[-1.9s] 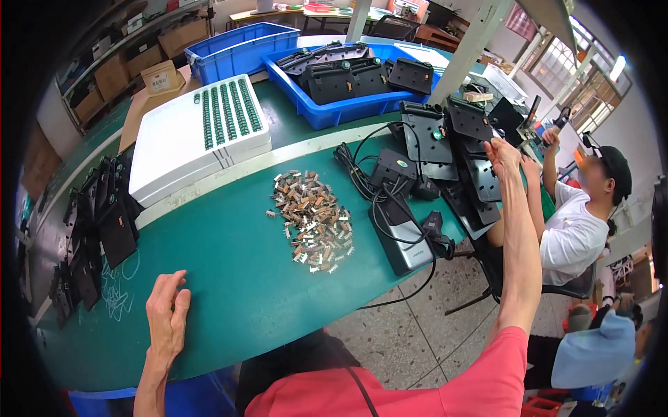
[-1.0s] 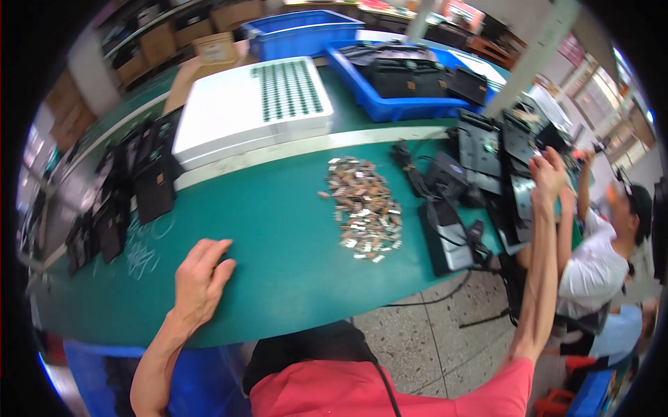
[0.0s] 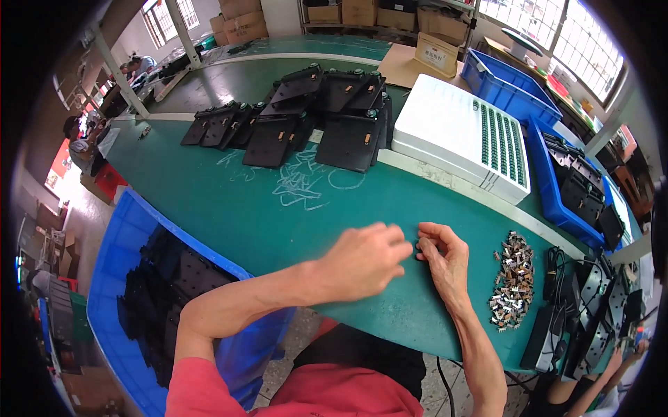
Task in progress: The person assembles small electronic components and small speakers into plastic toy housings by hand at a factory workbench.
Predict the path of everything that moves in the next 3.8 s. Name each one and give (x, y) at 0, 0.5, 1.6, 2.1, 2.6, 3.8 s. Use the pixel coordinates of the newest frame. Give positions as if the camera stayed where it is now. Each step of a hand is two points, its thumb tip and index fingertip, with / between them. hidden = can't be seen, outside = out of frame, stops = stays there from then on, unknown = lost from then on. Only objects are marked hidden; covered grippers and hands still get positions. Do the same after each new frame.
black plastic toy housing: hidden hidden (138, 308) (142, 319) (148, 340) (419, 230)
left hand: (393, 279)/(402, 259) (258, 152)/(249, 134) (152, 319)/(135, 317) (145, 333)/(139, 339) (140, 342)/(136, 344) (378, 227)/(390, 236)
right hand: (422, 241)/(420, 226) (422, 244)/(417, 231) (428, 237)/(424, 229) (429, 237)/(424, 229) (426, 239)/(421, 230) (454, 221)/(446, 205)

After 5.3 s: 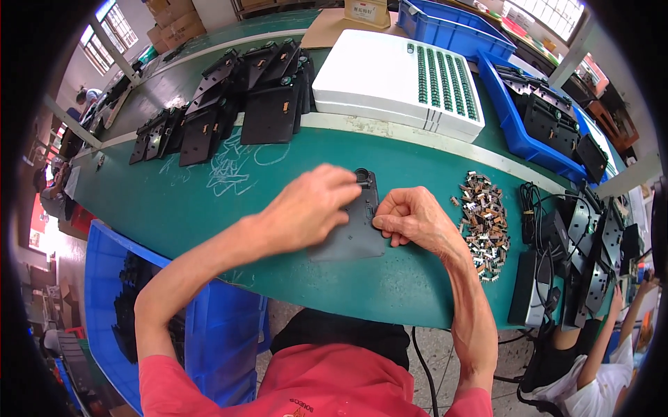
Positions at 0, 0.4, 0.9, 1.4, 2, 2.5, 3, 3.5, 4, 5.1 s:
small round green speaker module: (410, 51) (410, 51) (410, 51) (410, 51) (412, 52) (412, 52) (413, 39) (373, 63) (362, 181) (399, 192)
left hand: (339, 222)/(357, 191) (336, 262)/(355, 234) (338, 263)/(353, 237) (333, 265)/(349, 239) (342, 279)/(353, 253) (344, 275)/(352, 255) (342, 279)/(352, 253) (331, 277)/(348, 250) (324, 274)/(343, 254) (329, 274)/(344, 254)
right hand: (377, 222)/(381, 225) (378, 201)/(380, 205) (399, 173)/(394, 169) (438, 72)/(434, 70) (417, 52)/(412, 50) (418, 54)/(413, 50) (410, 41)/(415, 36) (377, 64)/(378, 59) (365, 193)/(360, 172) (400, 201)/(403, 186)

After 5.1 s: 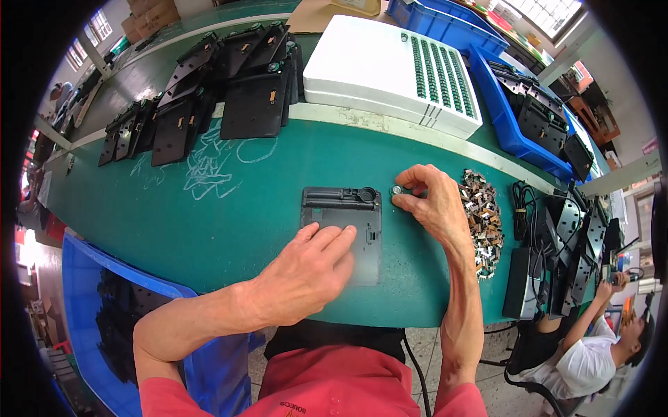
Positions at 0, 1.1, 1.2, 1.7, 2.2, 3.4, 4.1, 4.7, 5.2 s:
small round green speaker module: (398, 190) (397, 194) (398, 194) (374, 189) (370, 193) stops
small brown and metal slide switch: hidden hidden hidden hidden hidden hidden (452, 199) (410, 200) (418, 200)
right hand: (397, 199)/(400, 183) (409, 201)/(399, 184) (407, 202)/(399, 185) (383, 199)/(378, 184) (379, 204)/(374, 189) (376, 196)/(373, 188) (452, 189)/(452, 176) (418, 202)/(413, 199) (426, 208)/(421, 197)

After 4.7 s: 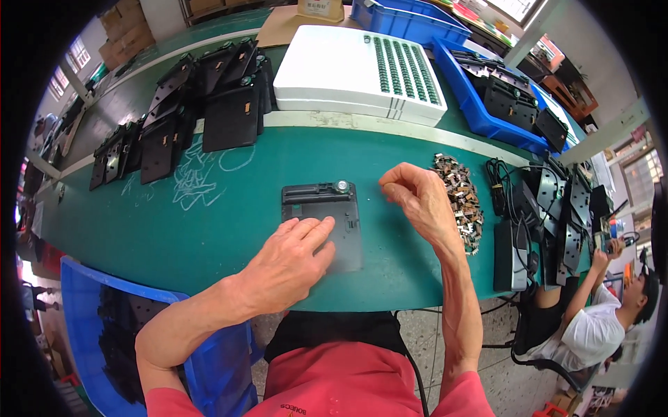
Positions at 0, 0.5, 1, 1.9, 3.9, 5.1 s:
black plastic toy housing: (322, 226) (322, 226) (322, 226) (329, 238) hidden (330, 239)
small brown and metal slide switch: (382, 188) (392, 188) (371, 205) (362, 214) (359, 217) (365, 220)
right hand: (390, 189)/(385, 186) (399, 195)/(394, 184) (371, 215)/(365, 197) (365, 226)/(358, 206) (368, 219)/(365, 211) (371, 227)/(363, 212)

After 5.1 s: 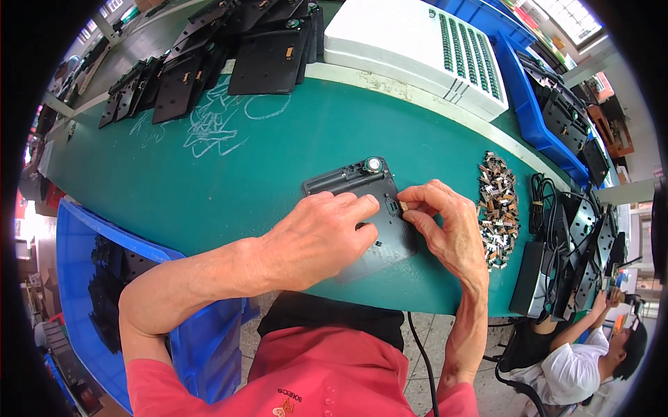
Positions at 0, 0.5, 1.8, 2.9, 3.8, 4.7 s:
black plastic toy housing: (361, 219) (361, 216) (360, 218) (418, 185) (613, 287) (599, 247)
small round green speaker module: (374, 165) (374, 164) (374, 162) (433, 113) (626, 286) hidden
small brown and metal slide switch: (404, 206) (395, 206) (392, 203) (454, 163) (616, 299) (604, 257)
left hand: (341, 245)/(354, 236) (344, 247)/(356, 238) (331, 194)/(329, 178) (289, 106)/(291, 98) (289, 166)/(295, 150) unknown
right hand: (408, 215)/(403, 197) (400, 218)/(397, 199) (402, 218)/(400, 193) (478, 208)/(464, 175) (610, 315)/(613, 310) (600, 266)/(602, 265)

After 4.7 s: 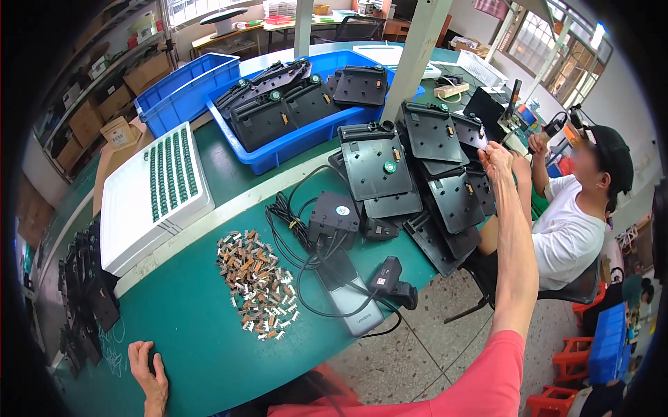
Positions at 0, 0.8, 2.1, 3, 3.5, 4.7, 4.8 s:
black plastic toy housing: hidden hidden outside outside outside (170, 361) (174, 351)
right hand: (485, 143)/(487, 140) (446, 118)/(445, 97) (184, 328)/(181, 325) (187, 330)/(184, 330) (186, 331)/(183, 329) (180, 363)/(169, 345) (179, 362)/(170, 346)

